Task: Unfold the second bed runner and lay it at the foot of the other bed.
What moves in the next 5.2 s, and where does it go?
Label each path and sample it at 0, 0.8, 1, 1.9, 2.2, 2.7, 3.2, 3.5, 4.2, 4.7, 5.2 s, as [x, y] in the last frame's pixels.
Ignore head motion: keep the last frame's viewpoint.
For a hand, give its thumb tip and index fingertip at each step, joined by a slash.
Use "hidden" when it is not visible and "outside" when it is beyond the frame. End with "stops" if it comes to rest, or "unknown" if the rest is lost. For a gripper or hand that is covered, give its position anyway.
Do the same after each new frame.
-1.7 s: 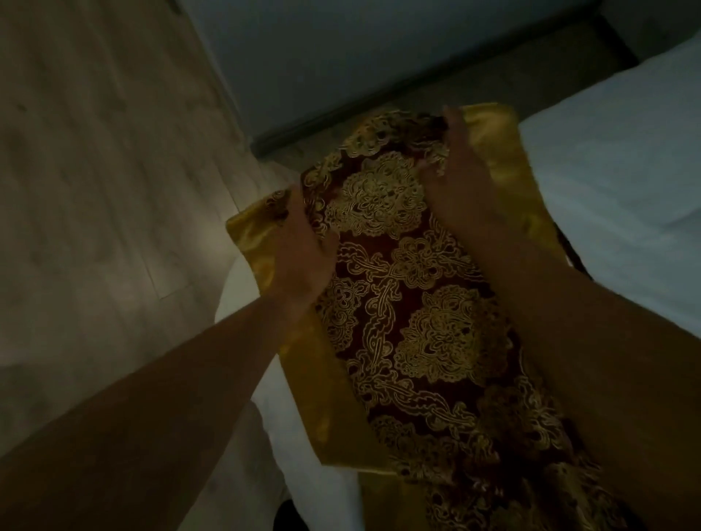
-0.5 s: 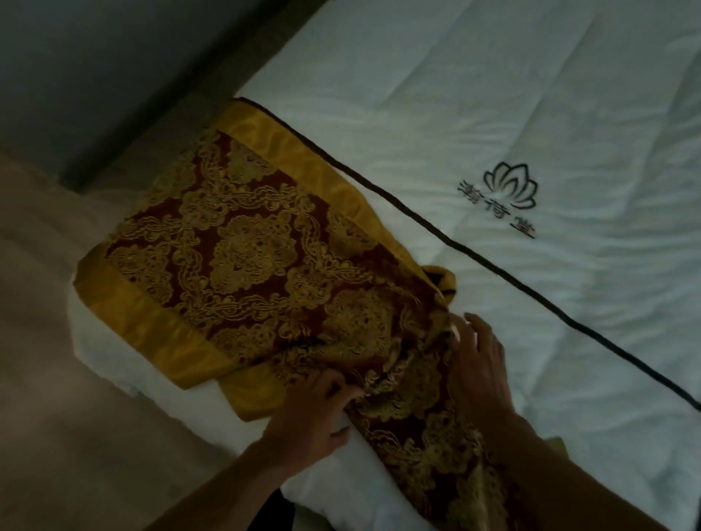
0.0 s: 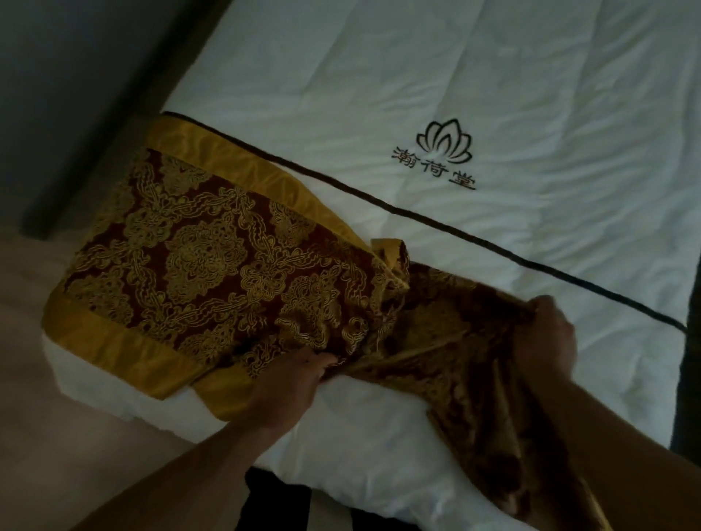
burgundy and gold patterned bed runner: [318, 307] [340, 302] [342, 301] [336, 340] [337, 337] [353, 313] [347, 313] [344, 315] [395, 335] [433, 344] [463, 348]
left hand: [323, 369]/[335, 355] [337, 422]/[343, 381] [321, 403]/[310, 371] [367, 438]/[343, 401] [355, 415]/[356, 410] [404, 388]/[406, 381] [340, 433]/[340, 411] [345, 439]/[342, 443] [488, 450]/[495, 406] [526, 438]/[551, 418] [540, 449]/[549, 425]
right hand: [530, 320]/[526, 317] [423, 404]/[434, 350] [451, 374]/[456, 356] [430, 319]/[447, 283] [461, 321]/[466, 323] [510, 331]/[530, 298] [436, 449]/[461, 394] [493, 435]/[495, 409] [559, 464]/[606, 439] [609, 487]/[627, 480] [667, 520]/outside

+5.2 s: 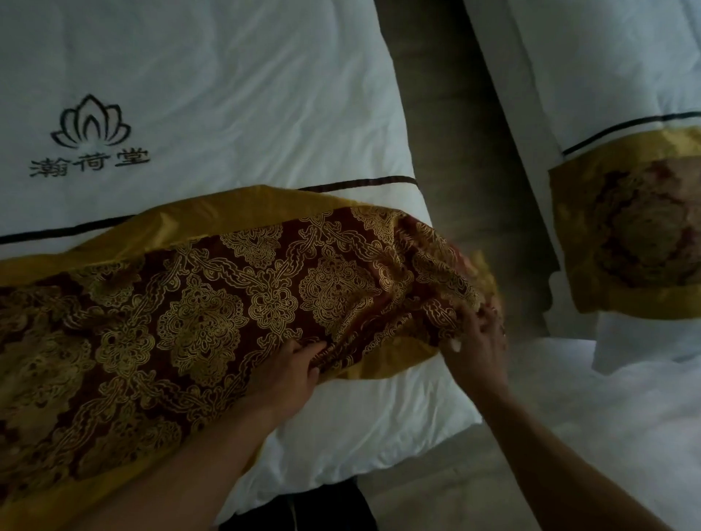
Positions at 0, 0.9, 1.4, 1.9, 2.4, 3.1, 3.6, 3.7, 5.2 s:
burgundy and gold patterned bed runner: [192, 328] [196, 338] [204, 342] [196, 340] [193, 341] [147, 356] [109, 372] [97, 374] outside
left hand: [319, 363]/[325, 335] [318, 368]/[331, 335] [330, 372]/[333, 336] [324, 356]/[325, 329] [323, 352]/[326, 328] [288, 370]/[279, 332] [85, 417]/[68, 380] [47, 425]/[22, 388] outside
right hand: [438, 346]/[461, 300] [445, 370]/[455, 348] [453, 380]/[481, 366] [375, 277]/[403, 236] [400, 272]/[402, 258] [340, 295]/[352, 262] [139, 361]/[154, 322] [100, 360]/[112, 315] outside

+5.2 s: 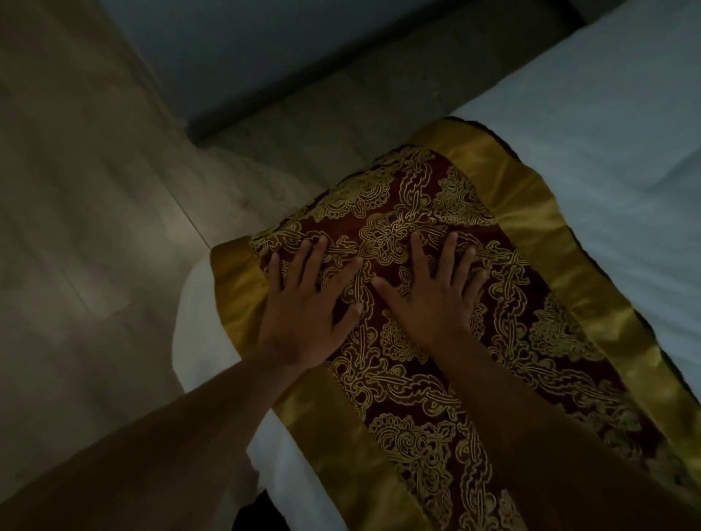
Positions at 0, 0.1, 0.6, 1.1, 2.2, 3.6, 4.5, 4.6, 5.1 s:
burgundy and gold patterned bed runner: [482, 383] [476, 381] [462, 366] [435, 343] [511, 425] [557, 497] [559, 507] [569, 518] outside
left hand: [359, 301]/[354, 255] [352, 284]/[343, 240] [341, 272]/[325, 229] [341, 271]/[325, 230] [366, 389]/[369, 344] outside/[481, 504] outside/[497, 524] outside/[504, 530] outside
right hand: [377, 276]/[420, 233] [364, 253]/[410, 209] [390, 255]/[427, 208] [397, 169]/[418, 152] [503, 348]/[521, 311] outside outside outside outside

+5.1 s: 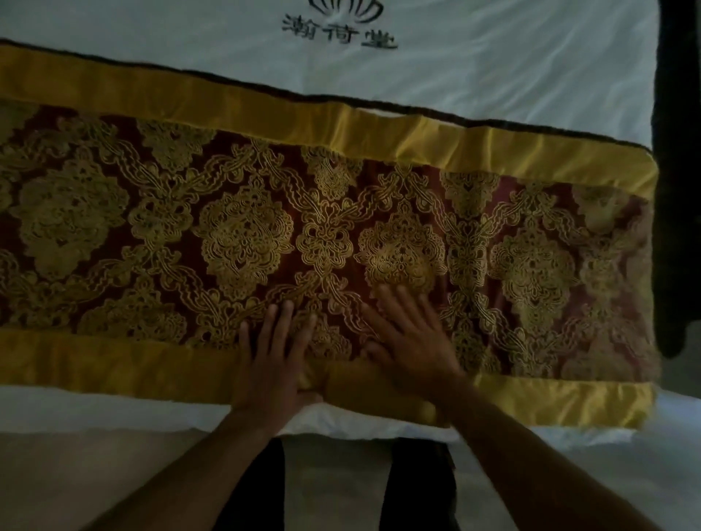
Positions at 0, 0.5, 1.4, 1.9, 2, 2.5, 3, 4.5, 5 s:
burgundy and gold patterned bed runner: [296, 257] [327, 258] [345, 255] [338, 257] [337, 258] [364, 261] [405, 264] [531, 268] [529, 260]
left hand: [324, 410]/[308, 317] [395, 399]/[365, 312] [422, 344]/[392, 266] [422, 343]/[393, 266] [423, 342]/[393, 265] [432, 342]/[399, 266] [484, 345]/[506, 294] [636, 307]/[636, 248] [610, 285]/[602, 217]
right hand: [369, 341]/[367, 299] [490, 334]/[499, 285] [384, 233]/[392, 187] [551, 251]/[565, 220] [580, 265]/[601, 239] [491, 342]/[501, 304] [576, 331]/[612, 299] [648, 363]/[656, 345] [654, 243]/[656, 231]

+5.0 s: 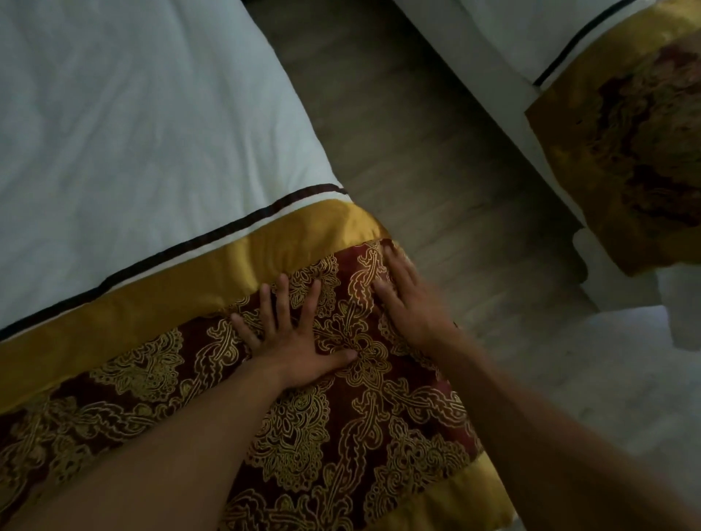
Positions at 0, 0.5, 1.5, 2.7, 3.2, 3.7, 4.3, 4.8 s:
burgundy and gold patterned bed runner: [230, 411] [276, 383] [300, 369] [291, 371] [289, 366] [263, 370] [161, 465] outside
left hand: [361, 355]/[313, 280] [362, 349]/[310, 280] [364, 351]/[314, 280] [362, 350]/[312, 281] [363, 349]/[313, 280] [356, 347]/[307, 279] [309, 386]/[287, 338] [148, 519]/[126, 470]
right hand: [379, 274]/[389, 245] [456, 370]/[461, 376] [481, 338]/[467, 337] [457, 382]/[469, 377] [437, 306]/[455, 291] [401, 276]/[401, 303] [400, 373]/[426, 334] [180, 514]/[180, 446]

